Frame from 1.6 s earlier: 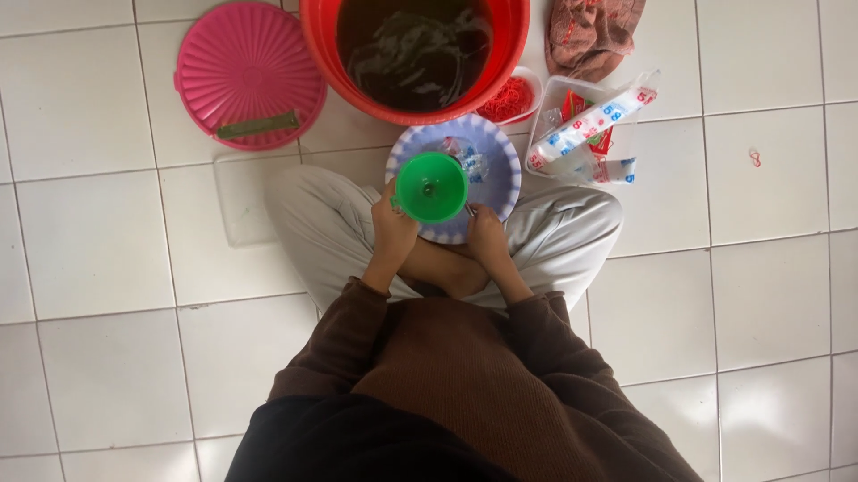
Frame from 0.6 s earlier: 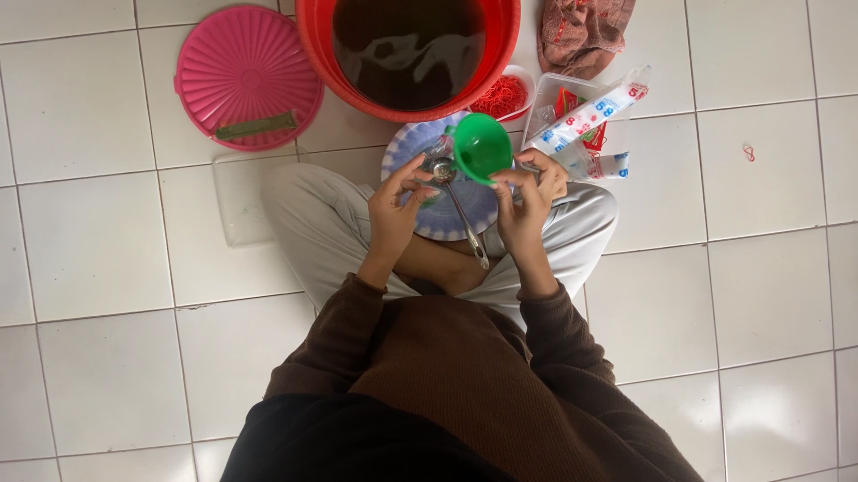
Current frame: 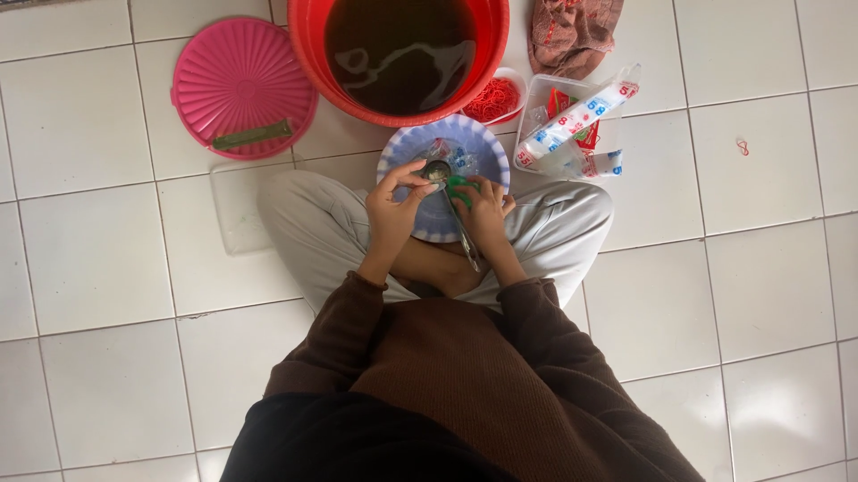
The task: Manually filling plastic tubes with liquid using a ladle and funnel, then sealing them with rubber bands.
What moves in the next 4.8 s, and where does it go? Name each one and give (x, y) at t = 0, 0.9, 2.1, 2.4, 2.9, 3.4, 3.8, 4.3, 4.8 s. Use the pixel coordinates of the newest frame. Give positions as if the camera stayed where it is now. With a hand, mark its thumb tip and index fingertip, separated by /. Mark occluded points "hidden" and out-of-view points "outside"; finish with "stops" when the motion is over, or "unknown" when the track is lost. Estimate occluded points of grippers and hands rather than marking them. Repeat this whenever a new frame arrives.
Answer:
plastic tube of green liquid: (432, 183) (444, 202) (458, 196) (458, 210) (459, 240) (461, 246) (461, 251) (455, 238) (462, 224)
left hand: (435, 183)/(424, 161) (457, 207)/(454, 183) (476, 188)/(454, 200) (465, 194)/(449, 206) (459, 201)/(446, 222) (459, 201)/(439, 221) (451, 203)/(442, 216) (446, 189)/(448, 214) (460, 178)/(454, 197)
right hand: (455, 201)/(458, 193) (432, 204)/(443, 195) (443, 222)/(463, 160) (457, 213)/(453, 202) (457, 245)/(442, 219) (477, 249)/(433, 201) (460, 210)/(431, 237) (458, 217)/(432, 225) (458, 206)/(448, 208)

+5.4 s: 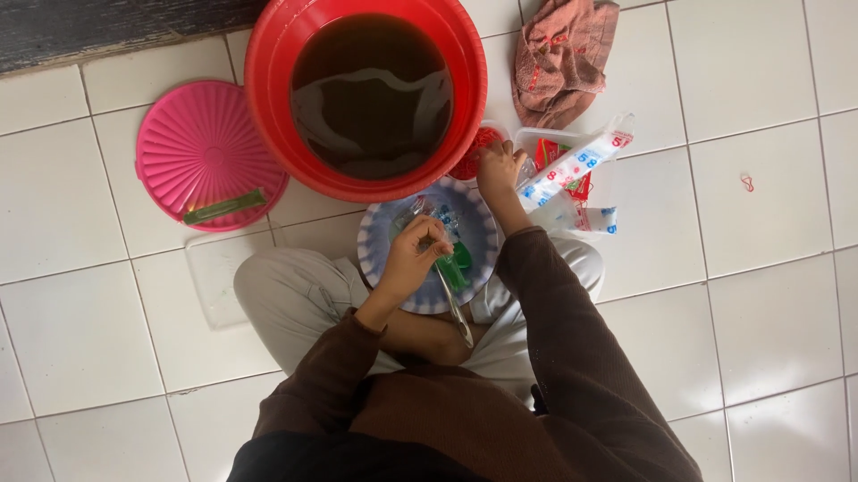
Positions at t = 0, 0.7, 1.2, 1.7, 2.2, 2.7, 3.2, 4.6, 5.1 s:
plastic tube of green liquid: (446, 266) (430, 286) (431, 314) (409, 331) (450, 338) (437, 337) (443, 353) (441, 377) (461, 391)
red rubber band: hidden (483, 164) (428, 274) (421, 286) (402, 354) (436, 289) hidden hidden (440, 373)
left hand: (454, 243)/(437, 251) (438, 250)/(429, 261) (422, 276)/(406, 295) (409, 283)/(405, 296) (403, 294)/(409, 301) (412, 304)/(413, 309) (422, 307)/(423, 316) (421, 334)/(421, 339) (441, 344)/(437, 351)
right hand: (483, 158)/(478, 158) (476, 162)/(477, 159) (427, 279)/(431, 273) (475, 270)/(471, 277) (419, 402)/(415, 407) (471, 287)/(470, 292) (412, 415)/(391, 418) (438, 293)/(439, 282) (425, 447)/(414, 437)

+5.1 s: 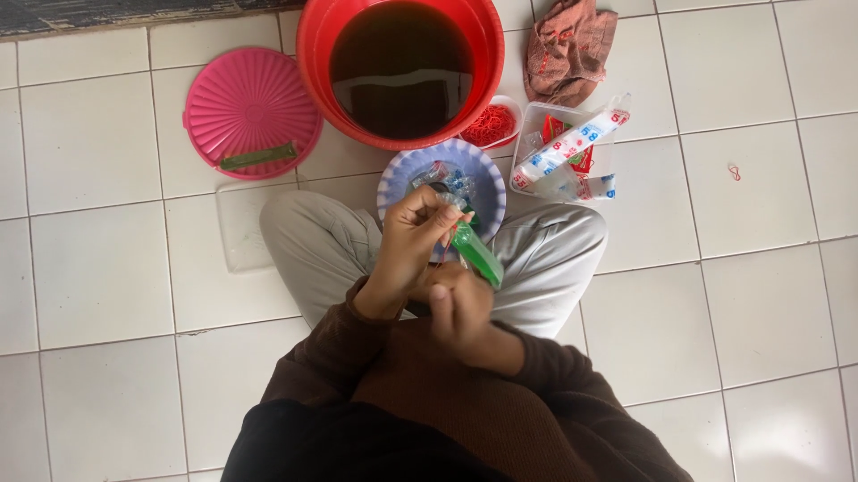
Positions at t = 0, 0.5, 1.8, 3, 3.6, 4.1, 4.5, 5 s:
plastic tube of green liquid: (476, 254) (466, 269) (445, 184) (400, 190) (424, 189) (436, 208) (435, 229) (438, 231)
left hand: (461, 206)/(456, 219) (462, 239)/(454, 244) (449, 199)/(430, 208) (457, 210)/(444, 223) (445, 222)/(437, 217) (435, 237)/(426, 223) (430, 231)/(432, 228) (438, 232)/(427, 227)
right hand: (443, 285)/(431, 291) (470, 229)/(473, 217) (417, 225)/(422, 224) (440, 229)/(436, 231) (440, 227)/(449, 232) (440, 238)/(443, 234) (440, 238)/(438, 226) (445, 232)/(442, 221)

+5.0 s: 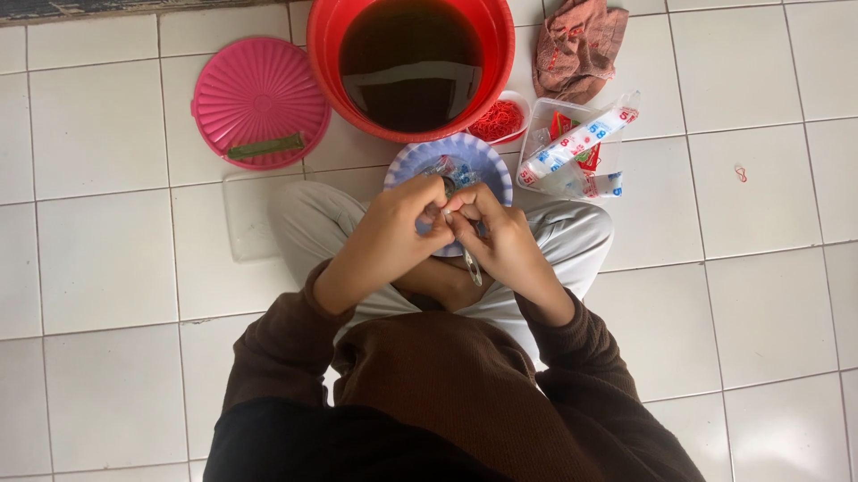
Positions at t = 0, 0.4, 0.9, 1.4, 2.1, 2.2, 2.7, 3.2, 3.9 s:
plastic tube of green liquid: (448, 218) (456, 223) (454, 208) (439, 194) (421, 200) (430, 200) (430, 206) (420, 180) (453, 258)
red rubber band: hidden hidden hidden (448, 198) (445, 183) (442, 184) (433, 186) (429, 179) (442, 228)
left hand: (447, 220)/(437, 215) (467, 235)/(454, 211) (448, 196)/(443, 193) (434, 195)/(445, 208) (425, 185)/(429, 188) (424, 185)/(423, 187) (412, 185)/(404, 182) (408, 173)/(427, 184) (433, 211)/(428, 223)
right hand: (455, 220)/(452, 209) (452, 224)/(450, 214) (457, 210)/(458, 196) (451, 192)/(467, 168) (438, 188)/(480, 164) (437, 187)/(480, 166) (455, 188)/(455, 176) (484, 194)/(453, 176) (480, 245)/(467, 197)

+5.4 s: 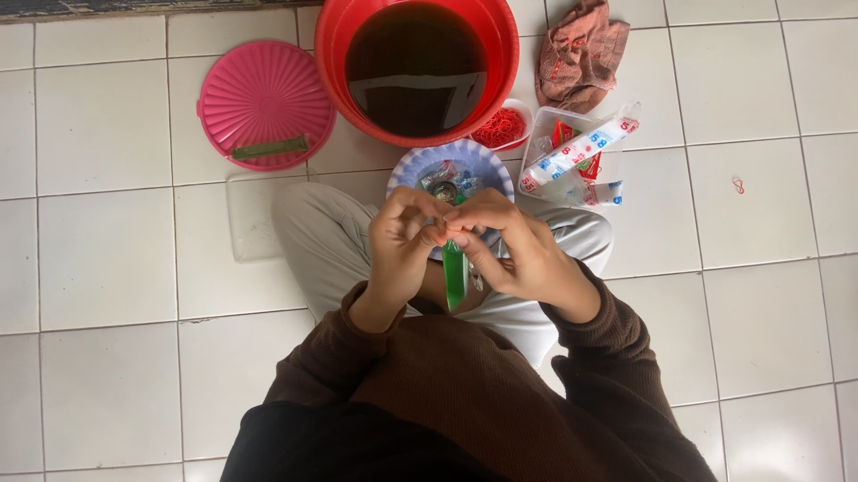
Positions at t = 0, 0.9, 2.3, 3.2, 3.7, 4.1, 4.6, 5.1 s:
plastic tube of green liquid: (453, 272) (434, 324) (480, 283) (442, 251) (447, 235) (457, 212) (452, 233) (461, 239)
red rubber band: (446, 230) (469, 253) hidden (455, 225) (453, 220) (455, 221) (458, 222) (460, 226)
left hand: (452, 226)/(440, 210) (473, 238)/(469, 252) (466, 263)/(471, 262) (453, 226)/(451, 216) (445, 207)/(446, 218) (448, 203)/(448, 191) (447, 203)/(445, 200) (456, 209)/(457, 211)
right hand: (452, 229)/(441, 218) (494, 268)/(474, 268) (493, 255)/(481, 260) (447, 242)/(463, 218) (447, 238)/(453, 224) (459, 221)/(442, 228) (465, 214)/(459, 213) (470, 220)/(465, 223)

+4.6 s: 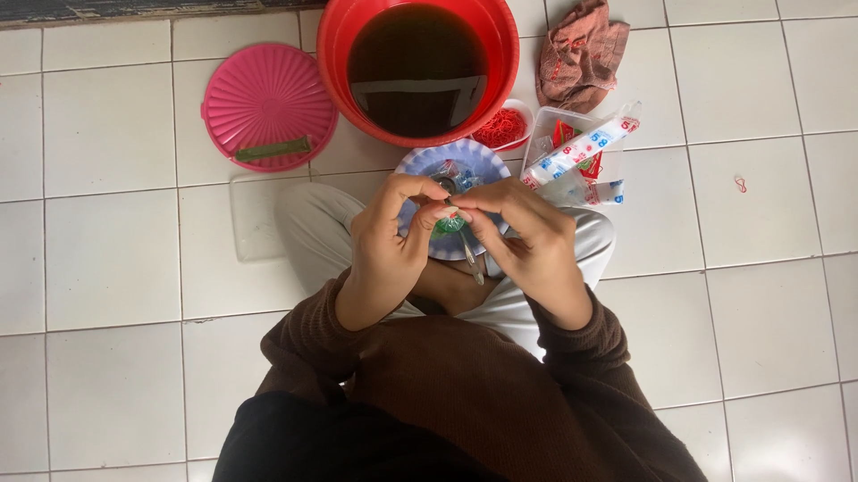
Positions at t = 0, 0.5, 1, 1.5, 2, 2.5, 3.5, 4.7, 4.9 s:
plastic tube of green liquid: (446, 225) (456, 232) (440, 229) (434, 264) (449, 278) (448, 285) (445, 244) (447, 238) (431, 246)
red rubber band: (453, 214) (455, 219) (457, 223) (459, 227) (468, 241) (466, 233) (460, 233) (461, 225) (433, 198)
left hand: (442, 196)/(440, 193) (451, 202)/(452, 204) (465, 221)/(460, 215) (450, 218)/(456, 220) (462, 234)/(465, 236) (457, 224)/(456, 228) (444, 239)/(458, 231) (462, 245)/(471, 226) (440, 225)/(460, 201)
right hand: (460, 207)/(453, 205) (465, 212)/(460, 215) (473, 213)/(471, 213) (464, 215)/(464, 215) (472, 250)/(471, 241) (468, 244)/(467, 236) (472, 232)/(466, 219) (456, 220)/(461, 214) (474, 206)/(440, 156)

